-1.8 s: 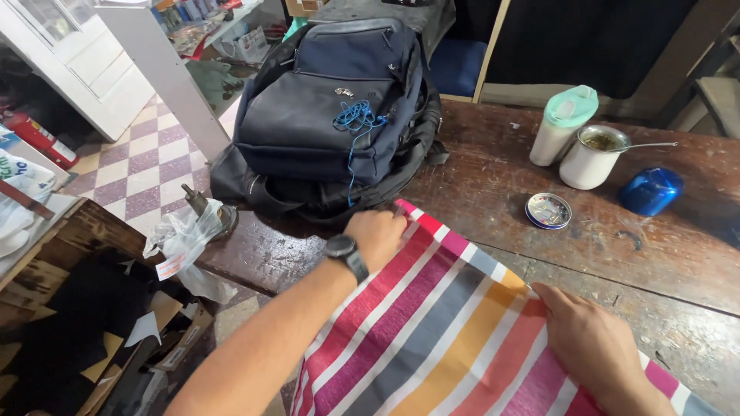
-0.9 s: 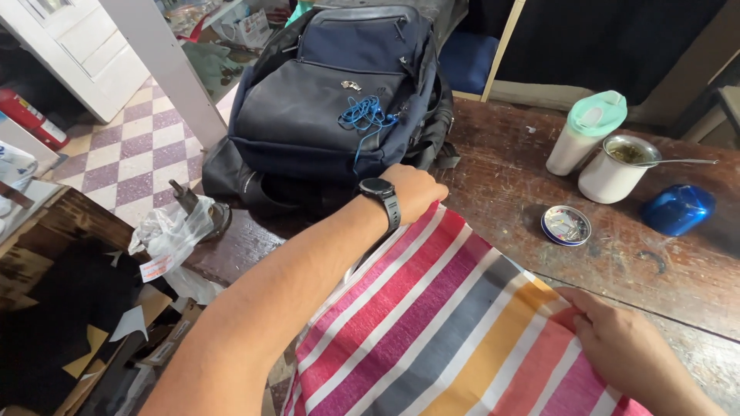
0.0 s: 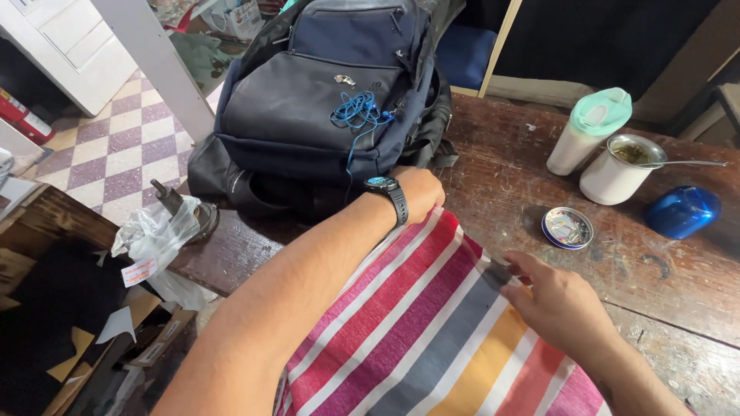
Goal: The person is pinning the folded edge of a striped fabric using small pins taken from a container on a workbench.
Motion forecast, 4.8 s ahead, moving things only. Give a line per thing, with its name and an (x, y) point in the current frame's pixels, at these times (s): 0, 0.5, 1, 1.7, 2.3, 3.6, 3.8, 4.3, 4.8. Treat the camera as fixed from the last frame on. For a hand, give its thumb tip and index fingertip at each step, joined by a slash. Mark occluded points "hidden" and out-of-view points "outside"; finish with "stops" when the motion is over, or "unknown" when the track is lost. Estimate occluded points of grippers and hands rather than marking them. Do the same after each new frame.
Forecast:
multicolored striped fabric: (451, 335) (449, 336) (448, 334) (446, 337) (445, 339) (474, 358) (473, 359) (471, 369) (471, 372)
left hand: (421, 201)/(426, 215) (434, 210)/(437, 217) (425, 199)/(423, 213) (418, 207)/(420, 216) (444, 223)/(421, 216) (487, 259)/(484, 270) (484, 266)/(485, 273) (478, 281)/(471, 291) (480, 279)/(478, 292)
right hand: (507, 290)/(506, 257) (515, 275)/(505, 271) (516, 274)/(509, 265) (523, 279)/(510, 276) (514, 284)/(513, 273) (553, 324)/(568, 313) (550, 319)/(554, 331) (544, 340)/(541, 337) (539, 333)/(542, 325)

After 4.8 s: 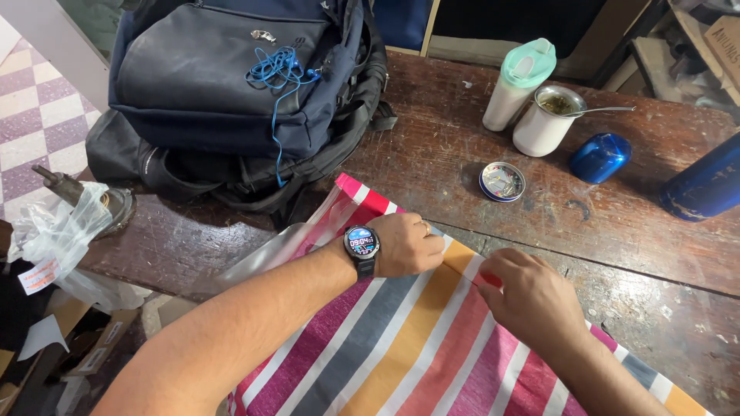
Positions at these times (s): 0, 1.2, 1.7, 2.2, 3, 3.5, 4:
multicolored striped fabric: (422, 329) (422, 323) (427, 296) (423, 283) (423, 289) (421, 286) (414, 280)
left hand: (426, 240)/(424, 253) (447, 253)/(469, 240) (448, 260)/(471, 254) (442, 254)/(472, 252) (445, 255)/(473, 252) (441, 257)/(471, 253) (445, 263)/(474, 254)
right hand: (482, 285)/(485, 277) (488, 280)/(491, 270) (509, 212)/(510, 207) (506, 174)/(498, 175) (519, 175)/(502, 170) (538, 180)/(502, 162) (535, 193)/(524, 194)

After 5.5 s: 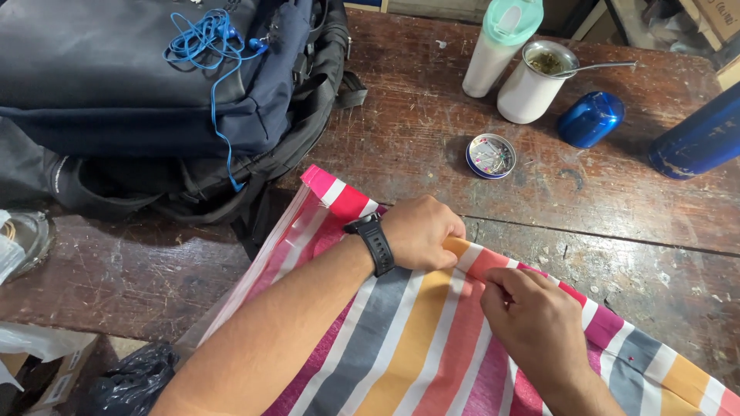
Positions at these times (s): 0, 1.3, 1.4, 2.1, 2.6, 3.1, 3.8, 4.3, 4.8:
multicolored striped fabric: (428, 329) (430, 336) (431, 337) (427, 337) (431, 334) (430, 330) (431, 333) (408, 328) (394, 333)
small sewing pin: (483, 283) (469, 272) (468, 273) (476, 286) (482, 284) (480, 287) (466, 291) hidden hidden
left hand: (444, 254)/(450, 251) (448, 257)/(444, 260) (448, 258)/(446, 261) (448, 271)/(446, 275) (464, 273)/(465, 274) (468, 279)/(470, 275) (463, 284)/(468, 281) (422, 266)/(445, 236) (339, 232)/(353, 200)
right hand: (491, 287)/(484, 282) (480, 285)/(472, 275) (481, 283)/(470, 272) (484, 293)/(477, 282) (492, 285)/(485, 278) (491, 289)/(486, 282) (474, 294)/(487, 284) (495, 274)/(486, 251) (444, 269)/(432, 239)

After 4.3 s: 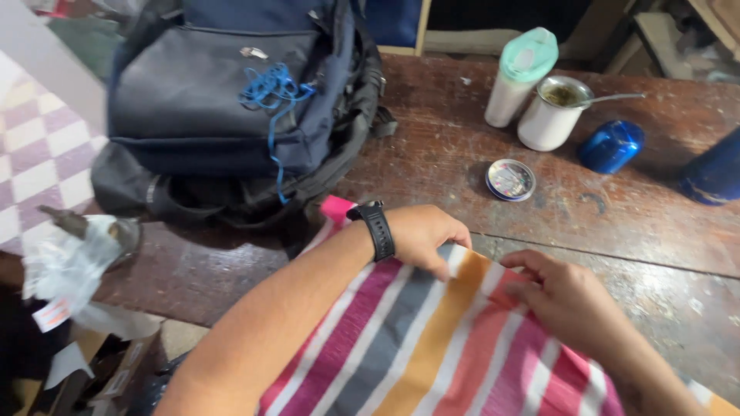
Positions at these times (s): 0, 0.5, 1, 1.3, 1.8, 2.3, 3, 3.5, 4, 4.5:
multicolored striped fabric: (428, 335) (414, 337) (403, 327) (404, 321) (398, 309) (399, 311) (400, 307) (401, 311) (399, 318) (402, 330)
left hand: (441, 277)/(465, 251) (367, 243)/(380, 216) (335, 217)/(362, 168) (348, 193)/(367, 194) (356, 184)/(368, 190) (357, 183)/(357, 193) (369, 194)/(365, 195) (391, 207)/(390, 202) (387, 203)/(378, 216) (387, 221)/(379, 232)
right hand: (511, 287)/(503, 266) (462, 280)/(452, 253) (445, 266)/(437, 259) (442, 256)/(437, 251) (434, 244)/(432, 225) (424, 224)/(421, 213) (422, 225)/(406, 214) (420, 234)/(404, 219) (440, 246)/(436, 238) (445, 265)/(431, 261)

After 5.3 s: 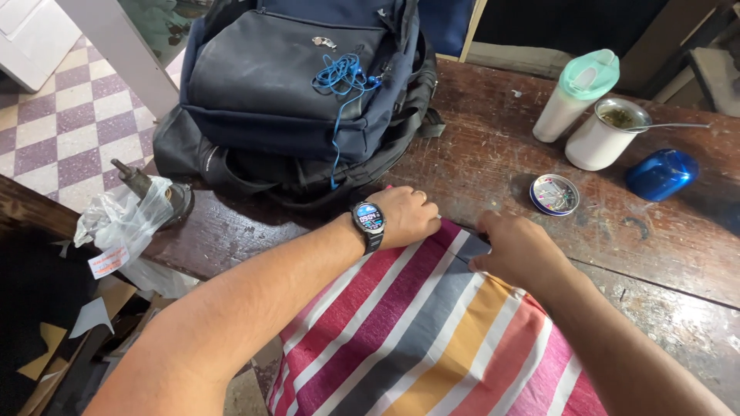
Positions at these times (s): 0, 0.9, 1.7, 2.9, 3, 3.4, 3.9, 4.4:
multicolored striped fabric: (434, 329) (436, 327) (467, 302) (468, 299) (465, 300) (443, 308) (436, 321) (437, 327)
small sewing pin: hidden hidden hidden (554, 179) (558, 179) (479, 267) (475, 270) (477, 273)
left hand: (427, 221)/(428, 223) (452, 241)/(463, 211) (453, 252)/(458, 242) (452, 249)/(456, 243) (455, 247)/(452, 244) (443, 245)/(450, 249) (441, 245)/(444, 246) (442, 244)/(442, 247)
right hand: (472, 268)/(479, 234) (467, 263)/(472, 249) (528, 220)/(524, 212) (569, 179)/(555, 174) (573, 179)/(560, 176) (492, 271)/(485, 263) (485, 272)/(477, 267) (488, 278)/(481, 274)

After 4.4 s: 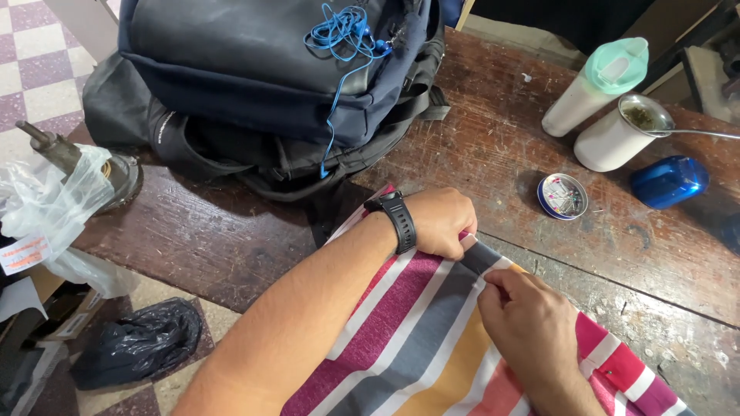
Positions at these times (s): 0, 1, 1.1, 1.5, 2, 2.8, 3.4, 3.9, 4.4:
small sewing pin: (482, 281) (474, 274) (473, 273) (480, 273) (476, 265) (475, 268) (482, 270) (482, 277) (479, 280)
left hand: (447, 248)/(448, 251) (452, 253)/(454, 261) (450, 253)/(452, 260) (459, 250)/(451, 257) (446, 252)/(449, 259) (455, 249)/(446, 252) (459, 259)/(447, 255) (468, 264)/(459, 267) (470, 272)/(464, 269)

